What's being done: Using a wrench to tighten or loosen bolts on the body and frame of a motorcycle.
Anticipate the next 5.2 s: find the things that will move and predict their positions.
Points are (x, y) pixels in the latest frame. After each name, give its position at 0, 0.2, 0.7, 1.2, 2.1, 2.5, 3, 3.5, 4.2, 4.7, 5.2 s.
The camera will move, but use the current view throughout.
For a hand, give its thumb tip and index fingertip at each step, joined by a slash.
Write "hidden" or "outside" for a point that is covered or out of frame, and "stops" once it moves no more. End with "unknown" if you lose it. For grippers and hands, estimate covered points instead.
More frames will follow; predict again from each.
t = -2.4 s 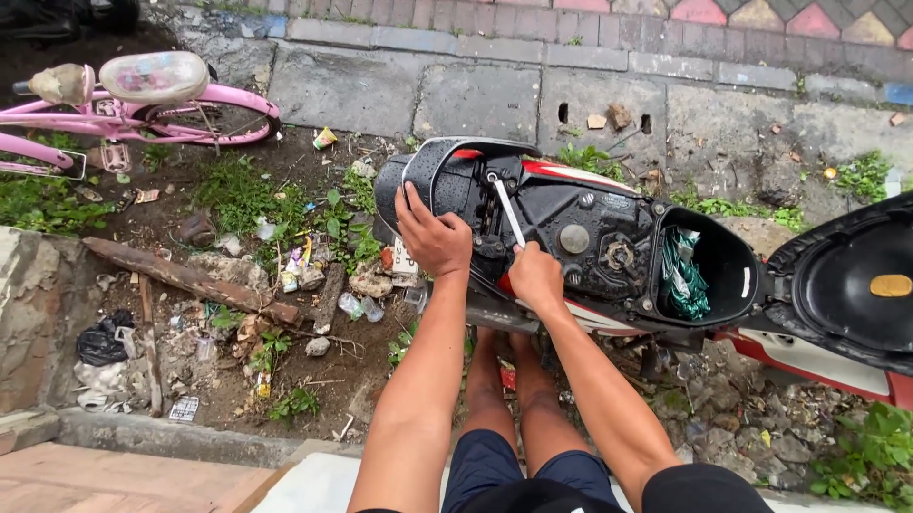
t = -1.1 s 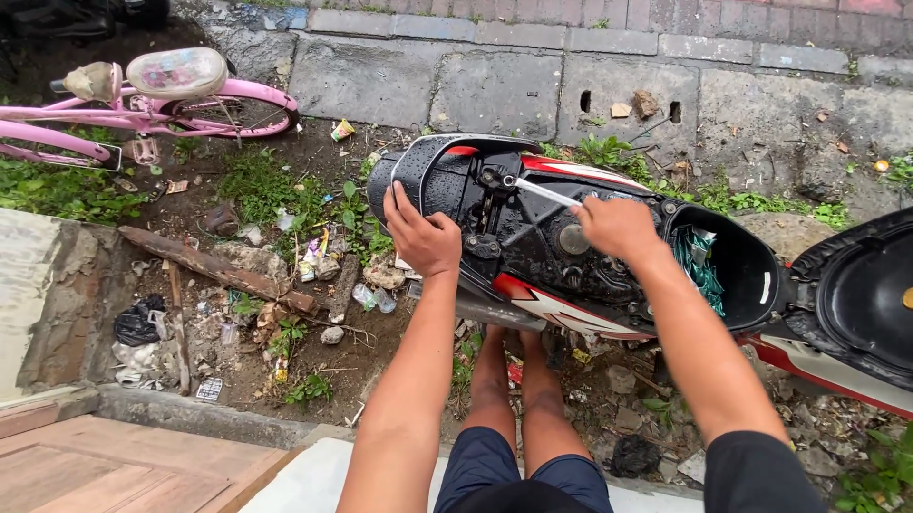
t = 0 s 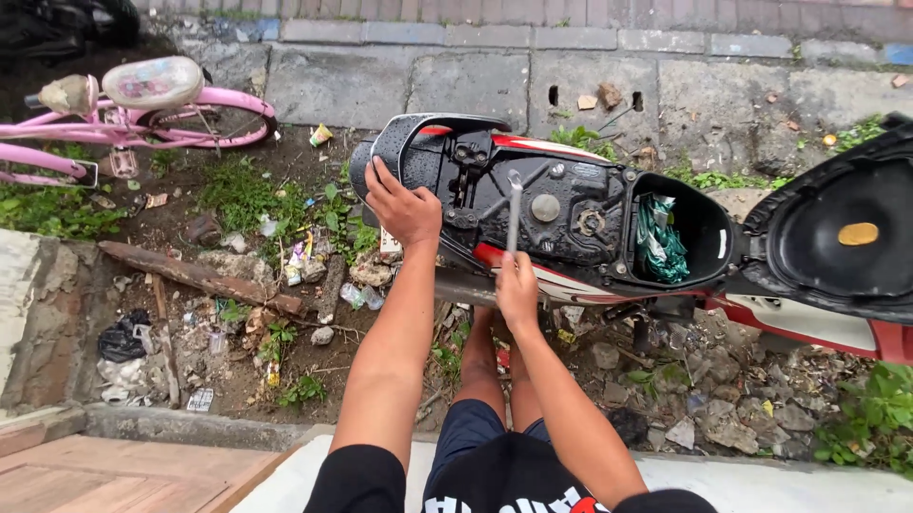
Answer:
silver double ring wrench: (514, 231) (555, 262) (596, 276) (638, 302) (600, 318) (588, 312) (562, 188) (531, 159) (476, 198) (512, 191) (523, 178)
left hand: (410, 199)/(374, 159) (419, 207)/(377, 164) (460, 247)/(424, 215) (453, 251)/(425, 215) (441, 183)/(402, 136) (420, 159)/(376, 122) (395, 177)/(382, 136) (399, 182)/(386, 141) stops
right hand: (510, 255)/(500, 263) (546, 289)/(530, 301) (581, 306)/(566, 315) (632, 328)/(610, 336) (595, 339)/(606, 303) (588, 332)/(590, 298) (583, 208)/(551, 182) (552, 167)/(513, 161) (468, 226)/(472, 186) (524, 208)/(500, 179) (538, 191)/(505, 176)

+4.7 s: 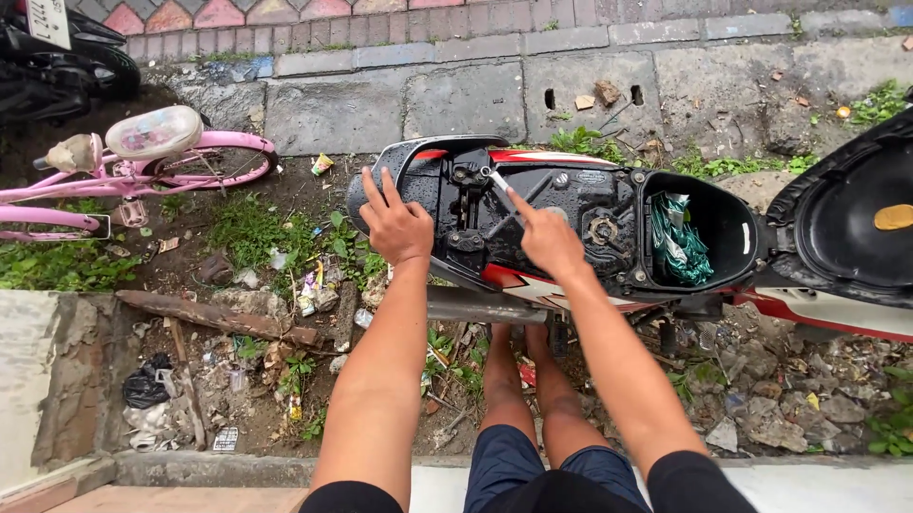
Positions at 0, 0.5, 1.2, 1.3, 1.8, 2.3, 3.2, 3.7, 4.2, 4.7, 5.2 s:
silver double ring wrench: (519, 205) (529, 191) (536, 294) (564, 284) (592, 160) (557, 153) (523, 202) (519, 199) (512, 202) (514, 196) (513, 205)
right hand: (533, 222)/(506, 195) (546, 203)/(510, 190) (528, 319)/(542, 284) (552, 309)/(570, 272) (598, 189)/(595, 139) (562, 180)/(561, 141) (532, 216)/(516, 193) (529, 210)/(507, 194) (522, 214)/(503, 195) (516, 210)/(506, 187) (513, 213)/(499, 197)

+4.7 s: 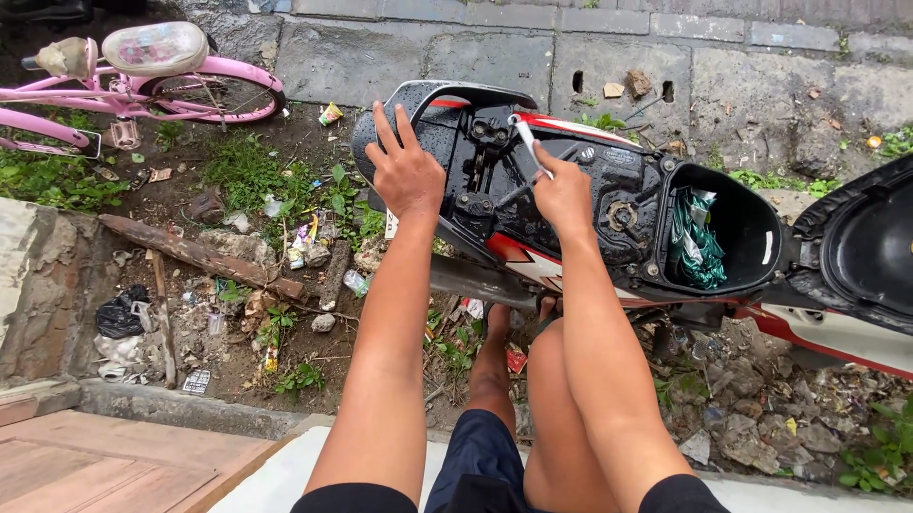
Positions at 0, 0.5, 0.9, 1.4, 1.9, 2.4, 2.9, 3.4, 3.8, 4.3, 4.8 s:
silver double ring wrench: (539, 158) (536, 167) (532, 171) (545, 185) (606, 217) (577, 209) (571, 202) (557, 182) (551, 184) (531, 185) (512, 173)
left hand: (412, 157)/(394, 107) (412, 156)/(396, 108) (410, 157)/(395, 109) (435, 164)/(392, 104) (460, 238)/(415, 173) (453, 232)/(423, 173) (463, 236)/(433, 183) (485, 216)/(460, 175) (439, 192)/(380, 168) (406, 192)/(368, 179) (409, 196)/(373, 185)
right hand: (539, 173)/(531, 146) (536, 176)/(522, 156) (538, 179)/(524, 162) (557, 202)/(538, 173) (619, 244)/(600, 201) (581, 230)/(573, 207) (572, 227)/(567, 207) (564, 195)/(561, 188) (556, 195)/(556, 189) (537, 199)/(536, 182) (518, 181)/(514, 171)

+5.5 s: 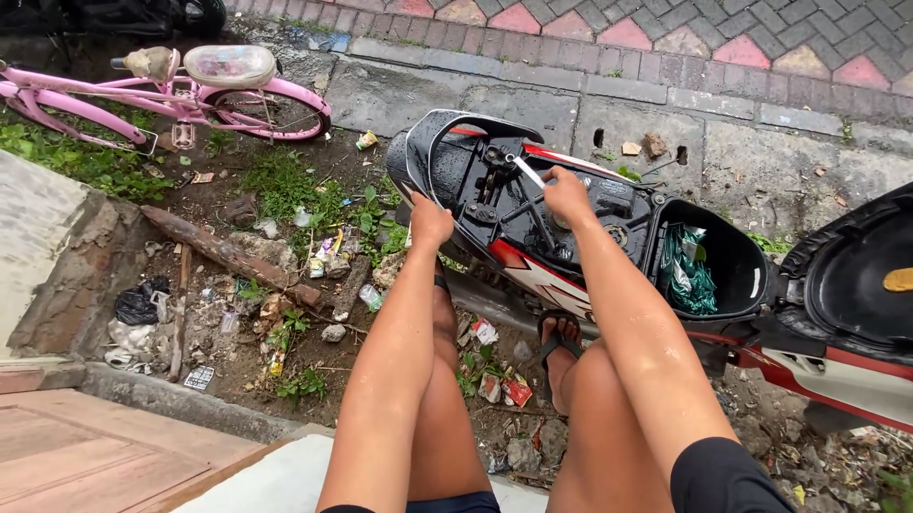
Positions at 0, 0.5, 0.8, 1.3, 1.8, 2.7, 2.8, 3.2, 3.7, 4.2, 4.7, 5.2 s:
silver double ring wrench: (544, 184) (501, 201) (493, 193) (554, 178) (545, 178) (545, 181) (544, 183) (488, 190) (553, 171) (557, 180) stops
left hand: (446, 210)/(414, 196) (447, 213)/(415, 197) (446, 208)/(413, 193) (445, 208)/(409, 194) (443, 211)/(411, 196) (448, 209)/(422, 199) (447, 209)/(420, 199) (445, 208)/(416, 196) (450, 208)/(420, 196) (449, 210)/(417, 198) (449, 207)/(404, 167) (439, 215)/(406, 166)
right hand: (542, 191)/(538, 186) (499, 208)/(498, 204) (489, 197)/(486, 192) (558, 181)/(557, 185) (544, 182)/(546, 177) (543, 185)/(544, 183) (538, 187)/(539, 186) (487, 193)/(493, 193) (553, 179)/(550, 176) (548, 178)/(547, 185) stops

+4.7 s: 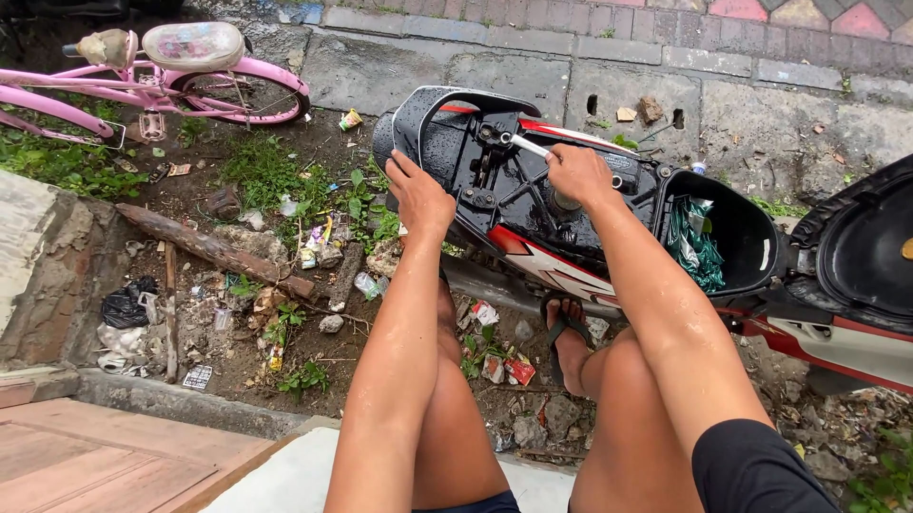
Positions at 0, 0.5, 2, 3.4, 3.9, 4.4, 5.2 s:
silver double ring wrench: (559, 158) (558, 158) (481, 170) (540, 163) (471, 167) (538, 155) (566, 144)
right hand: (548, 158)/(545, 158) (544, 157)/(543, 161) (481, 167)/(471, 169) (527, 162)/(536, 175) (474, 162)/(466, 164) (526, 144)/(528, 158) (543, 139)/(549, 150)

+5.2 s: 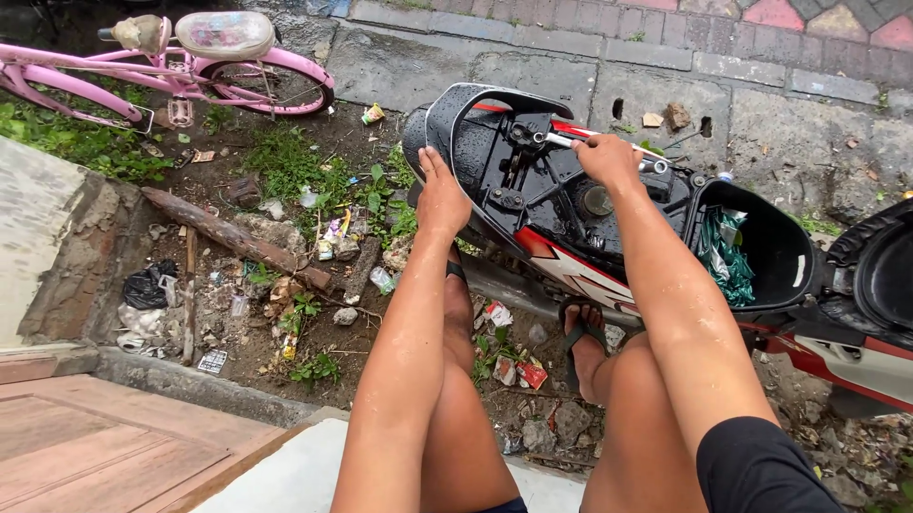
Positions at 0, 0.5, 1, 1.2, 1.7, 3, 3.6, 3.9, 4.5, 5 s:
silver double ring wrench: (598, 151) (552, 177) (513, 191) (566, 152) (597, 154) (542, 152) (597, 148) (596, 149) (514, 179) (514, 157)
right hand: (574, 145)/(580, 156) (542, 176)/(542, 194) (512, 182)/(498, 184) (564, 152)/(558, 155) (571, 142)/(572, 147) (540, 154)/(534, 154) (571, 143)/(577, 150) (573, 140)/(575, 147) (505, 176)/(509, 180) (509, 165)/(506, 157)

